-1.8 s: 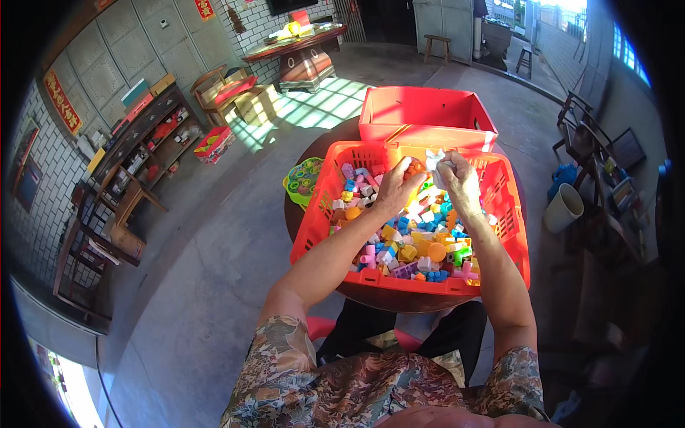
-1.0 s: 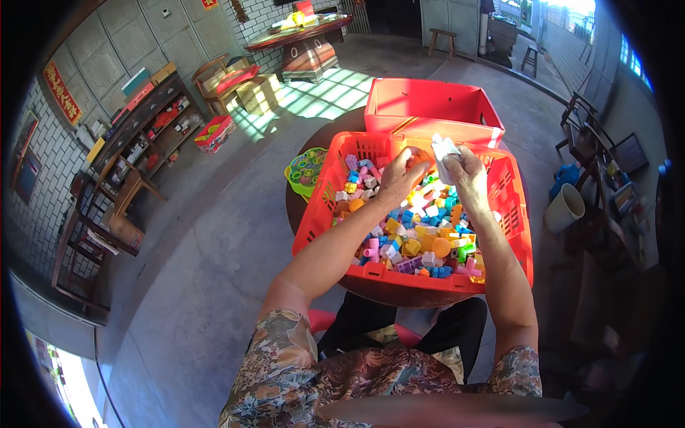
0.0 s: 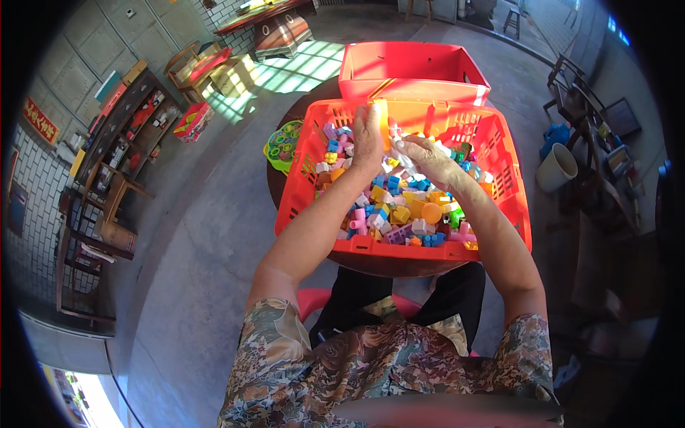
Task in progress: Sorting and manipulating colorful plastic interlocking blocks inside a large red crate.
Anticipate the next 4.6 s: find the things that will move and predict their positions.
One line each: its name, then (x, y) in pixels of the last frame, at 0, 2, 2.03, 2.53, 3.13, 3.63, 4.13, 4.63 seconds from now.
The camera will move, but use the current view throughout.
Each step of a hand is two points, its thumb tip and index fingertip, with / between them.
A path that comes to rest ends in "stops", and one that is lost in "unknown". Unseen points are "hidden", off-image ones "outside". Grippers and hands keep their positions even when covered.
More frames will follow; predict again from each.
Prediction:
white wiping cloth: (400, 146) (416, 136) (418, 135) (432, 117) (418, 133) (423, 135) (436, 121) (441, 126)
long orange block: (381, 124) (342, 147) stops
small yellow block: hidden (406, 150) (408, 150) (426, 140) hidden hidden hidden hidden
left hand: (374, 104)/(382, 111) (416, 150)/(409, 115) (417, 150)/(410, 115) (429, 147)/(437, 120) (404, 121)/(418, 131) (413, 128)/(429, 130) (429, 138)/(437, 144) (386, 131)/(383, 118)
right hand: (398, 145)/(394, 152) (419, 134)/(415, 132) (420, 133)/(416, 130) (435, 121)/(427, 114) (420, 136)/(418, 123) (424, 133)/(420, 123) (435, 122)/(436, 117) (443, 127)/(438, 117)

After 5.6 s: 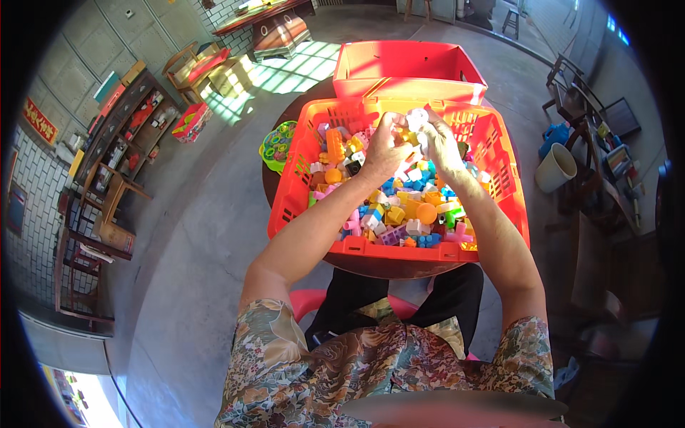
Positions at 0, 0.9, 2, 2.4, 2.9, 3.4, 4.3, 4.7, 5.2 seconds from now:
white wiping cloth: (420, 124) (422, 120) (416, 122) (420, 122) (425, 126) (394, 138) (422, 131) (418, 137) (411, 139)
small yellow block: (406, 136) (408, 133) (405, 137) (406, 138) (417, 143) (368, 125) hidden hidden hidden
left hand: (409, 145)/(407, 126) (408, 142)/(406, 116) (399, 144)/(404, 125) (401, 144)/(398, 123) (421, 148)/(416, 128) (382, 128)/(377, 124) (351, 126)/(344, 119) (358, 136)/(351, 131) (390, 130)/(387, 123)
right hand: (419, 125)/(411, 119) (422, 120)/(418, 116) (418, 125)/(413, 122) (416, 127)/(414, 120) (422, 120)/(418, 112) (399, 130)/(392, 127) (425, 138)/(422, 132) (417, 141)/(415, 137) (402, 153)/(405, 131)

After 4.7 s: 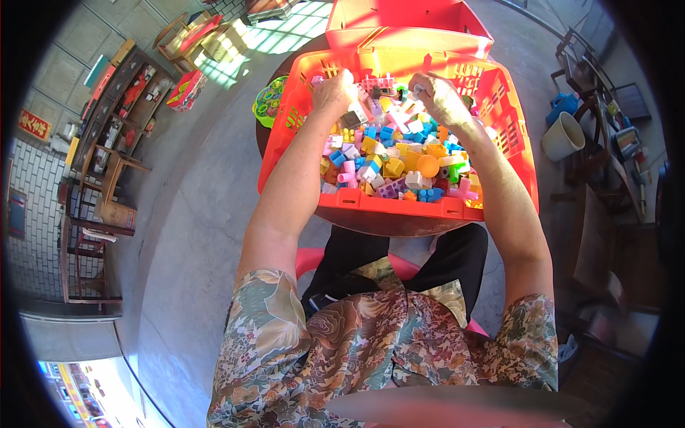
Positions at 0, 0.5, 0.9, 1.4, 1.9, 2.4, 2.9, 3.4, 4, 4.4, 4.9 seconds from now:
white wiping cloth: (418, 88) (411, 89) (419, 85) (418, 86) (419, 81) (418, 83) (419, 83) (429, 102) (412, 103) (409, 99) (411, 76)
long orange block: (331, 95) (331, 95) (331, 95) (331, 95) (331, 95) (331, 95) (331, 95) (331, 95) (331, 95) (331, 90) (396, 80)
yellow block: hidden (399, 84) (402, 84) (400, 81) (401, 78) (402, 78) (402, 75) (384, 100) hidden hidden hidden
left hand: (354, 87)/(346, 83) (387, 79)/(385, 73) (398, 82)/(390, 72) (400, 82)/(396, 73) (394, 73)/(396, 71) (397, 75)/(399, 73) (402, 79)/(402, 71) (388, 106)/(384, 91) (356, 27)/(350, 15) (336, 88)/(324, 71) (396, 68)/(409, 67)
right hand: (418, 92)/(415, 87) (401, 102)/(404, 80) (401, 93)/(414, 79) (403, 93)/(418, 83) (403, 89)/(417, 78) (403, 89)/(418, 79) (408, 90)/(420, 80) (431, 125)/(428, 110) (416, 116)/(410, 89) (411, 101)/(408, 98) (404, 79)/(401, 70)

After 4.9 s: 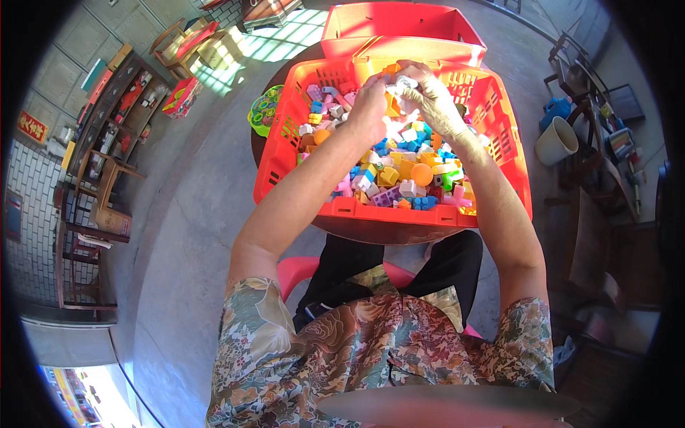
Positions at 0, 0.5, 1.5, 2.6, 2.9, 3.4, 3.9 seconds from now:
white wiping cloth: (406, 86) (418, 77) (405, 86) (420, 78) (413, 84) (395, 90) (376, 98)
long orange block: (391, 90) (394, 89) (390, 105) (397, 112) (390, 99) (371, 88) (375, 78)
left hand: (391, 78)/(403, 76) (405, 99)/(397, 72) (382, 75)/(393, 76) (399, 82)/(406, 79) (386, 69)/(391, 70) (362, 64)/(372, 64) (369, 72)/(380, 72)
right hand: (399, 88)/(396, 79) (419, 76)/(413, 67) (397, 91)/(396, 86) (413, 76)/(409, 71) (409, 78)/(405, 73) (391, 95)/(388, 90) (379, 103)/(381, 84)

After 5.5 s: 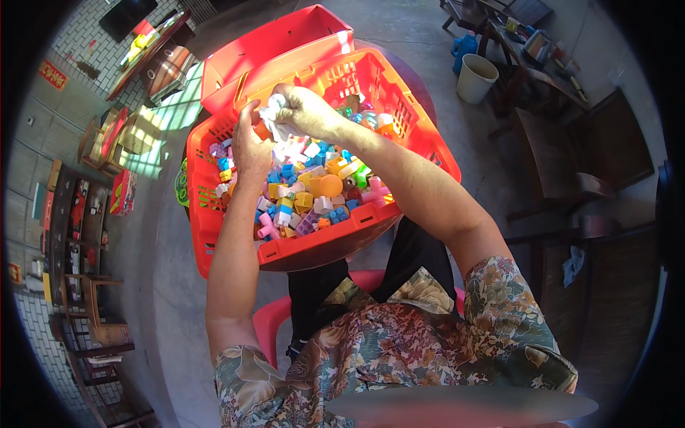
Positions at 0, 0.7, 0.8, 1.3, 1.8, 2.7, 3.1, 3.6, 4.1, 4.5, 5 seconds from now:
white wiping cloth: (274, 114) (287, 113) (291, 108) (294, 98) (292, 100) (294, 98) (286, 108) (293, 111) (320, 73) (325, 74) (357, 90)
long orange block: (260, 124) (265, 120) (263, 111) (262, 108) (289, 127) (295, 123) (290, 129) (278, 125) (291, 49) (320, 73) (344, 95)
round-topped orange block: (331, 186) (331, 186) (331, 186) (331, 186) (331, 186) (331, 186) (331, 186) (331, 186) (331, 186) (332, 183) (264, 128)
left hand: (282, 130)/(256, 100) (257, 109)/(254, 93) (270, 110)/(264, 94) (269, 110)/(258, 96) (295, 131)/(270, 94) (311, 134)/(278, 101) (299, 135)/(279, 111) (285, 140)/(271, 119) (323, 173)/(322, 155) (334, 195)/(340, 169) (286, 123)/(284, 117)
right hand: (272, 110)/(273, 104) (281, 112)/(285, 102) (285, 107)/(290, 101) (286, 83)/(289, 85) (290, 99)/(287, 95) (297, 85)/(296, 81) (285, 104)/(284, 99) (282, 128)/(279, 107) (307, 66)/(305, 53) (321, 68)/(320, 48) (349, 92)/(348, 80)

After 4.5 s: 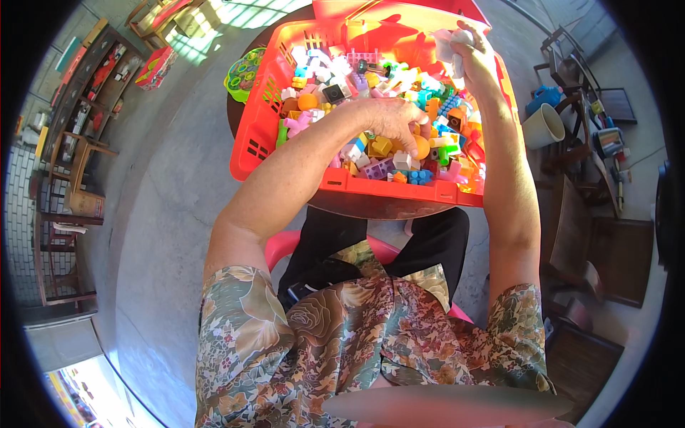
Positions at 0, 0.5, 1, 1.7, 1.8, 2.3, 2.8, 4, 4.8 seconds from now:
white wiping cloth: (451, 48) (459, 77) (450, 22) (396, 53) (397, 53) (410, 72) (371, 60) (396, 62) (412, 54)
long orange block: (445, 44) (445, 74) outside hidden hidden hidden hidden hidden hidden
round-topped orange block: (418, 147) (380, 59) (404, 81) (392, 65) (388, 61) (407, 52) hidden (379, 51) (403, 59)
left hand: (411, 159)/(423, 138) (401, 67)/(398, 61) (404, 96)/(411, 76) (408, 70)/(400, 51) (402, 71)/(394, 47) (414, 68)/(403, 37) (376, 63)/(366, 50) (387, 61)/(379, 38) (405, 70)/(401, 39)
right hand: (452, 41)/(457, 24) (453, 75)/(456, 65) (442, 15)/(447, 1) (394, 59)/(387, 41) (399, 51)/(390, 42) (408, 43)/(393, 48) (377, 68)/(371, 51) (400, 50)/(395, 46) (416, 45)/(409, 37)

